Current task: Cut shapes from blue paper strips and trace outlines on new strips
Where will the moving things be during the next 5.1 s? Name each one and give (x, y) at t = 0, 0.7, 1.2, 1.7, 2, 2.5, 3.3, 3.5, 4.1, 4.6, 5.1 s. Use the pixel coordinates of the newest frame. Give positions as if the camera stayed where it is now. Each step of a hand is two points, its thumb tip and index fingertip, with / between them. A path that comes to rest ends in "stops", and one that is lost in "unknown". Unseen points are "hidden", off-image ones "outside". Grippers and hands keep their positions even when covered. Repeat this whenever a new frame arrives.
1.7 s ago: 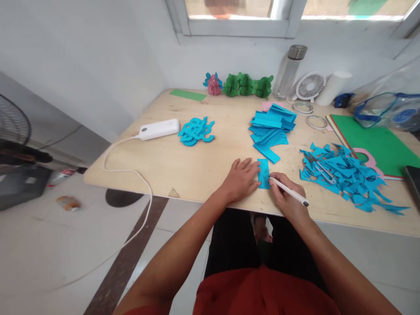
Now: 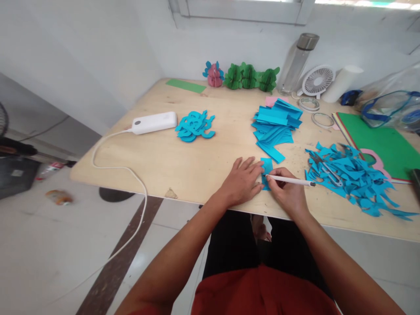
white pen: (291, 180) (289, 181) (297, 179) (291, 179) (290, 179) (292, 181) (295, 184) (294, 184) (296, 185) stops
right hand: (267, 177)/(269, 179) (267, 177)/(269, 179) (271, 175)/(273, 178) (268, 176)/(269, 178) (268, 177)/(269, 179) (270, 178)/(271, 180) (272, 180)/(274, 182) (272, 180)/(274, 181) (273, 181)/(275, 183) (273, 182)/(275, 184) (273, 184)/(275, 187)

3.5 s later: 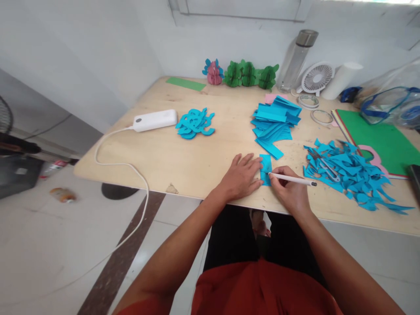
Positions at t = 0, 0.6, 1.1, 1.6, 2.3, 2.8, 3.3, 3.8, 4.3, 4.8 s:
right hand: (270, 175)/(272, 177) (271, 176)/(273, 179) (271, 178)/(273, 180) (271, 179)/(273, 182) (268, 180)/(270, 182) (266, 178)/(268, 180) (273, 175)/(274, 177) (274, 173)/(272, 172) (274, 174)/(269, 169) (274, 175)/(268, 169)

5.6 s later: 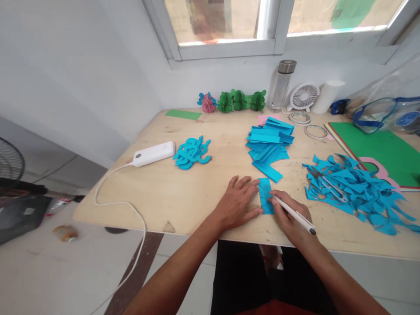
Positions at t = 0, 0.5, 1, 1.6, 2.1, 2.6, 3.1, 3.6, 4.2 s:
white pen: (293, 214) (294, 213) (290, 186) (285, 184) (284, 185) (284, 186) (287, 189) (291, 191) (290, 192)
right hand: (274, 202)/(269, 196) (274, 201)/(269, 195) (265, 185)/(266, 185) (263, 184)/(264, 187) (263, 185)/(264, 187) (263, 185)/(264, 188) (265, 187)/(266, 190) (267, 189)/(268, 192) (267, 190)/(268, 193)

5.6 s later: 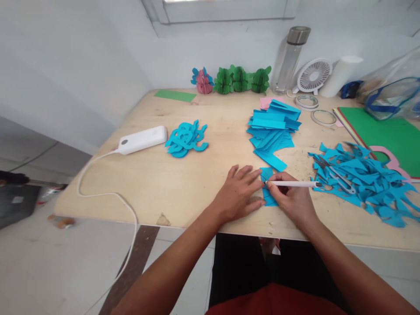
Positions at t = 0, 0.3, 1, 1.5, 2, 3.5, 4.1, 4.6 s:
white pen: (293, 184) (292, 183) (299, 202) (294, 199) (294, 198) (303, 198) (315, 199) (321, 200)
folded blue paper strip: (268, 190) (268, 190) (268, 190) (270, 190) (271, 191) (250, 178) (214, 165) (214, 165)
curved blue paper template: hidden hidden (271, 184) (270, 180) (271, 181) (289, 188) (296, 188) (301, 175)
left hand: (264, 203)/(264, 188) (263, 203)/(263, 189) (263, 201)/(263, 187) (266, 190)/(265, 186) (262, 189)/(264, 188) (241, 196)/(244, 198) (255, 181)/(255, 180) (277, 173)/(277, 176)
right hand: (268, 183)/(268, 185) (267, 183)/(268, 185) (282, 190)/(274, 180) (282, 191)/(273, 179) (283, 190)/(274, 179) (290, 186)/(289, 177) (299, 185)/(300, 176) (303, 182)/(304, 174)

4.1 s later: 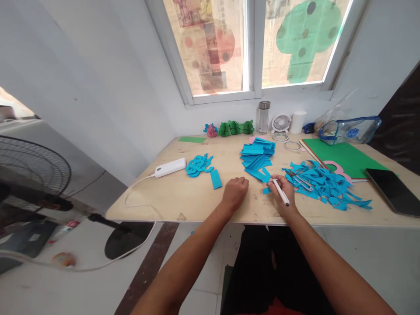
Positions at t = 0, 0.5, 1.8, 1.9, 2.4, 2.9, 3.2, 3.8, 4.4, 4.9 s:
white pen: (280, 192) (284, 192) (284, 192) (282, 192) (274, 193) (270, 186) (277, 196) (284, 209) stops
curved blue paper template: (268, 186) (269, 177) (268, 177) (267, 177) (260, 181) (254, 180) (259, 186) (262, 192) stops
folded blue paper strip: (259, 175) (258, 174) (255, 190) (255, 190) (263, 200) (262, 198) (263, 198) (260, 193) stops
left hand: (244, 187)/(245, 187) (259, 181)/(260, 183) (250, 193)/(247, 192) (251, 194)/(248, 194) (256, 205)/(256, 206) (256, 204)/(260, 203) (257, 204)/(260, 204) (257, 205)/(261, 201) (265, 206)/(262, 192) (261, 204)/(262, 198)
right hand: (267, 182)/(270, 179) (270, 180)/(273, 177) (269, 181)/(272, 177) (267, 182)/(270, 178) (262, 184)/(263, 180) (256, 181)/(257, 178) (264, 188)/(264, 184) (269, 196)/(267, 193) stops

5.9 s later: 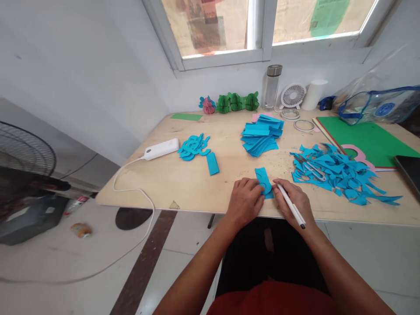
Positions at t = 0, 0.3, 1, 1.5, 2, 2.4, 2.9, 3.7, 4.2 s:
white pen: (291, 206) (291, 205) (291, 206) (290, 206) (287, 205) (278, 199) (273, 198) (288, 200) (292, 201)
curved blue paper template: (265, 183) (265, 183) (265, 183) (265, 183) (265, 183) (264, 182) (264, 180) (266, 178) (269, 175)
left hand: (263, 197)/(264, 195) (263, 197)/(264, 194) (262, 197)/(264, 194) (262, 197)/(264, 194) (262, 197)/(264, 194) (262, 197)/(264, 195) (261, 197)/(264, 194) (255, 186)/(262, 181) (256, 180)/(263, 174)

